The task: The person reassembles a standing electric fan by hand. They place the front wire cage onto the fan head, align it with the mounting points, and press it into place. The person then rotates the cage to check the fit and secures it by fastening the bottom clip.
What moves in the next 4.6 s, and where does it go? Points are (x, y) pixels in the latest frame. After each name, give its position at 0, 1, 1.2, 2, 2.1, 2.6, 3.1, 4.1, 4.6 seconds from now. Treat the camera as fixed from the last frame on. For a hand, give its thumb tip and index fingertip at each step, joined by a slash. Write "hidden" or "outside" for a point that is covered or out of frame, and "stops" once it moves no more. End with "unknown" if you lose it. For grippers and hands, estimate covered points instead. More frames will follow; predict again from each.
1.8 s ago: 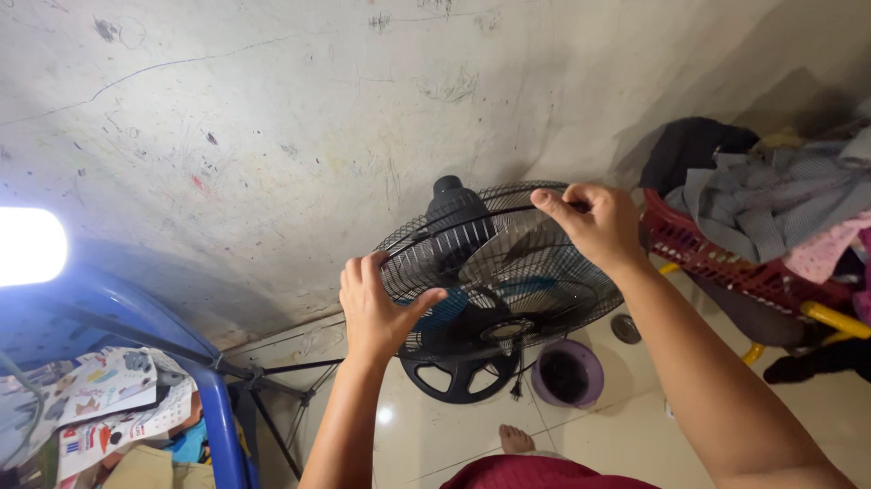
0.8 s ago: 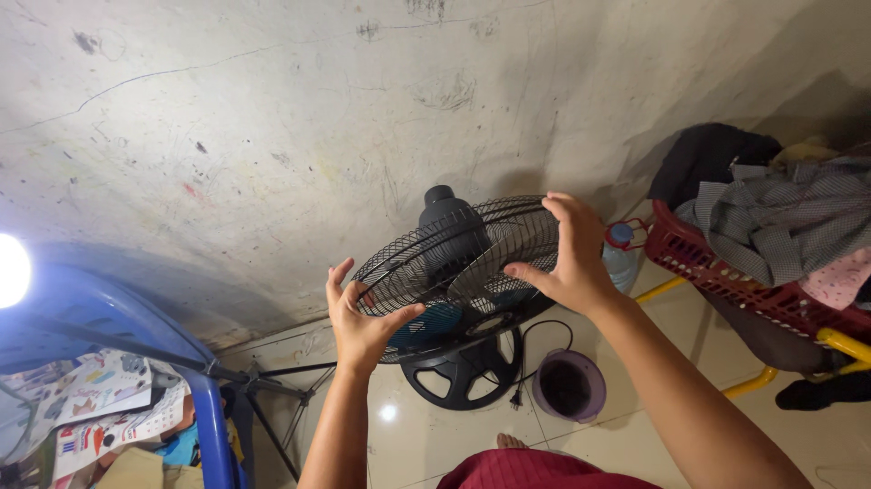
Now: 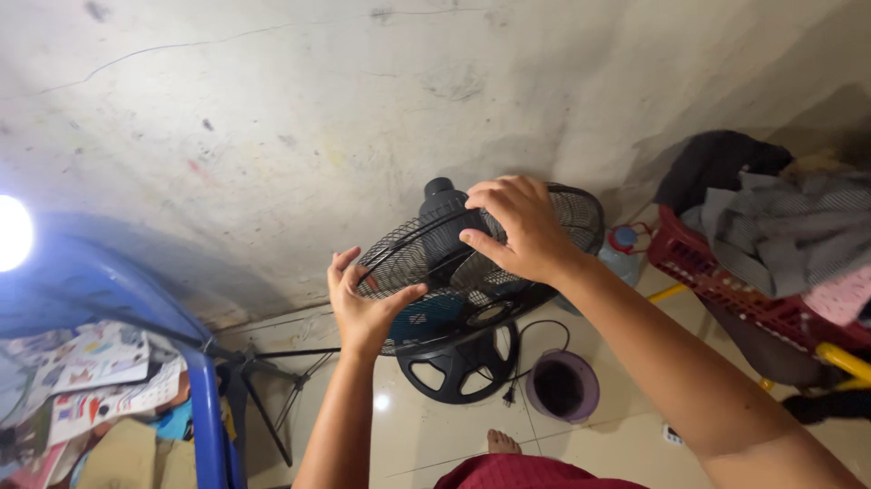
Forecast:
black front wire fan cage: (470, 274) (466, 277) (462, 277) (449, 278) (451, 278) (460, 281) (464, 275) (481, 273) (486, 293)
left hand: (421, 287)/(377, 284) (334, 336)/(343, 316) (353, 332)/(347, 317) (412, 276)/(393, 261) (421, 265)/(404, 254) (419, 276)/(405, 293) (404, 276)/(394, 292) (428, 245)/(417, 267) (475, 255)/(450, 276)
right hand: (462, 238)/(469, 200) (449, 285)/(444, 221) (445, 286)/(440, 220) (446, 290)/(444, 226) (450, 293)/(452, 228) (465, 302)/(464, 242) (459, 299)/(452, 240) (604, 220)/(623, 200) (511, 252)/(521, 254)

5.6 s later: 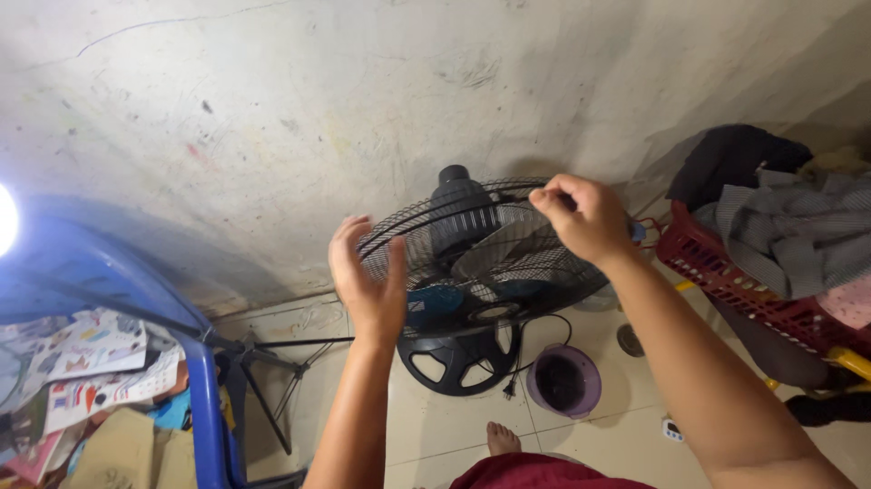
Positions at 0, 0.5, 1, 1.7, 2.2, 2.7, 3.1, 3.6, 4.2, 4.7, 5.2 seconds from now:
black front wire fan cage: (483, 265) (483, 271) (483, 273) (481, 270) (481, 271) (483, 273) (484, 274) (497, 277) (487, 272) (490, 265) (499, 261)
left hand: (390, 243)/(366, 230) (347, 307)/(346, 292) (360, 297)/(332, 290) (448, 230)/(441, 223) (449, 233)/(436, 232) (329, 318)/(336, 301) (363, 317)/(358, 301) (367, 310)/(362, 302) (456, 256)/(438, 237) (464, 231)/(455, 236) (464, 226)/(453, 235)
right hand: (533, 194)/(542, 208) (537, 188)/(545, 198) (532, 188)/(545, 192) (521, 204)/(533, 212) (512, 207)/(525, 213) (514, 218)/(521, 222) (512, 211)/(529, 216) (545, 206)/(557, 212) (502, 212)/(512, 214) (505, 215)/(519, 201) (600, 239)/(623, 227)

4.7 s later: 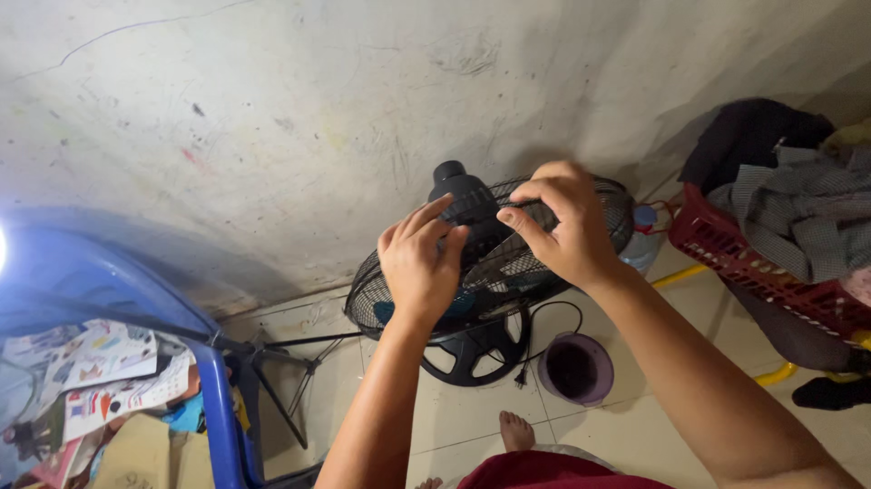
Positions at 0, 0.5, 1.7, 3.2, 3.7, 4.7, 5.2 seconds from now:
black front wire fan cage: (490, 265) (500, 260) (499, 263) (510, 256) (504, 258) (492, 254) (498, 255)
left hand: (462, 230)/(454, 235) (463, 225)/(452, 234) (480, 215)/(469, 218) (480, 209)/(469, 211) (503, 281)/(424, 208) (429, 315)/(354, 300) (485, 290)/(397, 226)
right hand: (504, 214)/(518, 199) (605, 234)/(629, 221) (629, 191)/(621, 193) (547, 185)/(552, 184) (550, 183)/(554, 184) (548, 168)/(548, 171) (545, 171)/(548, 173)

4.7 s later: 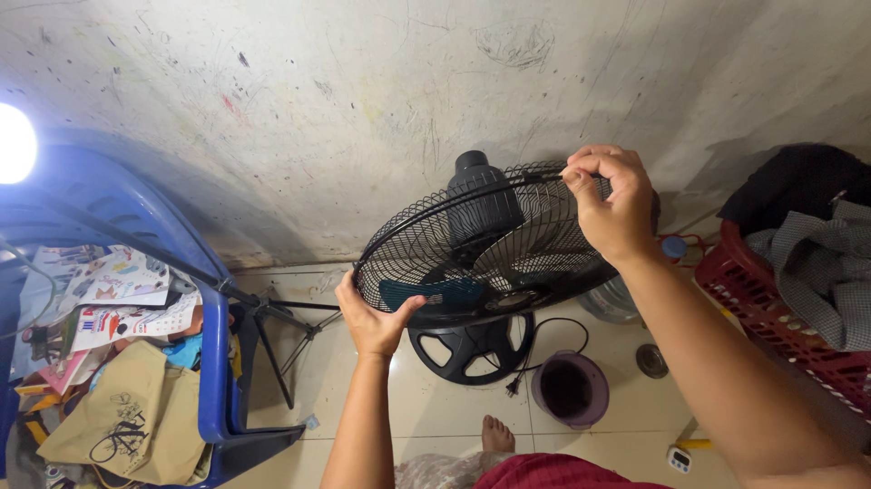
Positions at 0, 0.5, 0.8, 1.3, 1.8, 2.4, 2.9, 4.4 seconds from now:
black front wire fan cage: (497, 251) (501, 252) (508, 249) (514, 258) (520, 255) (512, 252) (510, 256) (493, 251)
left hand: (423, 299)/(353, 270) (482, 286)/(404, 203) (481, 271)/(414, 200) (493, 211)/(487, 202) (497, 200)/(493, 200) (492, 189)/(489, 192) (488, 196)/(488, 196) (436, 291)/(346, 264)
right hand: (571, 173)/(570, 176) (567, 175)/(570, 178) (565, 177)/(568, 178) (575, 189)/(577, 194) (572, 187)/(579, 185) (532, 264)/(558, 170) (527, 267)/(551, 180) (525, 256)/(536, 170)

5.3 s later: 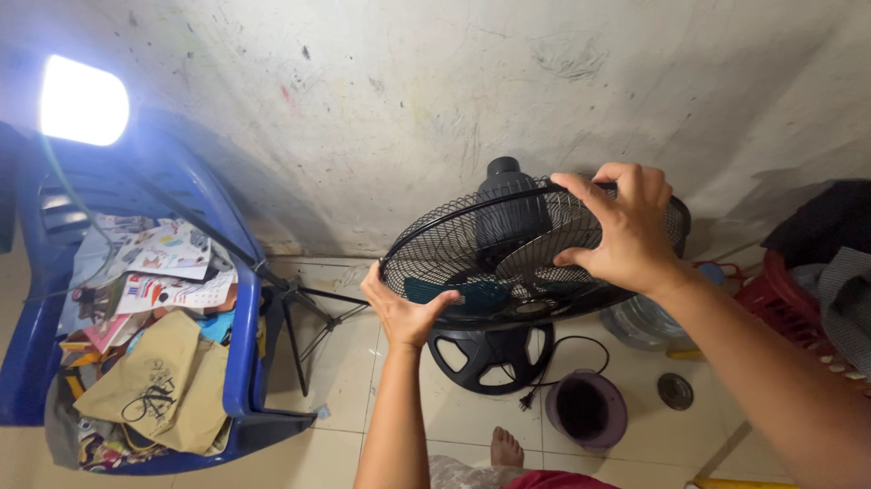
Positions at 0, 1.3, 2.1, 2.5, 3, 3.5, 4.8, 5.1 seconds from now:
left hand: (458, 295)/(375, 263) (455, 283)/(378, 247) (461, 277)/(378, 242) (464, 281)/(382, 247) (464, 283)/(377, 254) (467, 285)/(381, 257) (449, 289)/(377, 260) (468, 288)/(391, 253)
right hand: (555, 260)/(556, 187) (705, 251)/(673, 242) (713, 219)/(696, 215) (628, 200)/(656, 157) (567, 212)/(606, 152) (559, 167)/(568, 169) (469, 280)/(431, 221) (468, 280)/(430, 223)

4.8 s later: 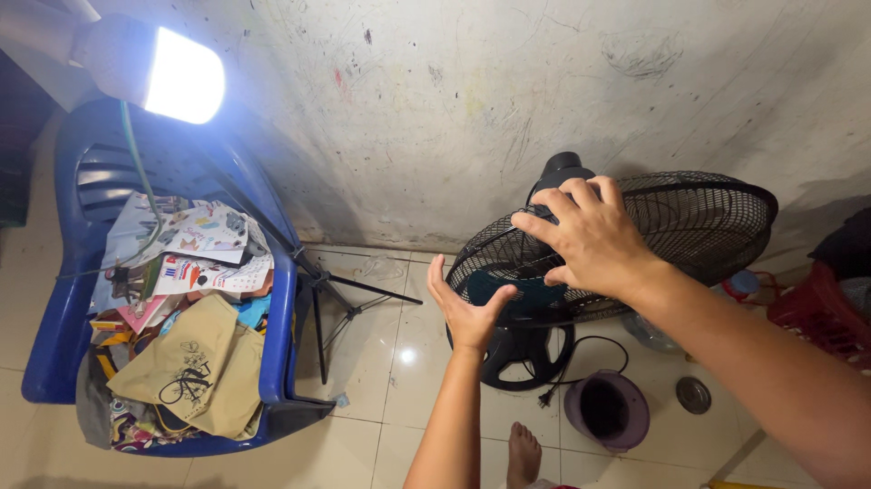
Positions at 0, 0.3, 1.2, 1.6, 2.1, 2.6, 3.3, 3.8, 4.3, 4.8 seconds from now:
left hand: (515, 289)/(439, 257) (538, 289)/(461, 251) (527, 288)/(445, 238) (525, 289)/(446, 238) (527, 290)/(450, 237) (529, 292)/(451, 240) (532, 292)/(453, 241) (529, 286)/(452, 245) (459, 259)/(458, 251) (497, 319)/(442, 280)
right hand: (549, 281)/(516, 220) (547, 281)/(514, 222) (652, 230)/(705, 159) (650, 231)/(705, 171) (658, 178)/(664, 182) (650, 157)/(654, 165) (596, 162)/(616, 183) (562, 272)/(540, 194) (565, 277)/(546, 197) (554, 274)/(542, 193)

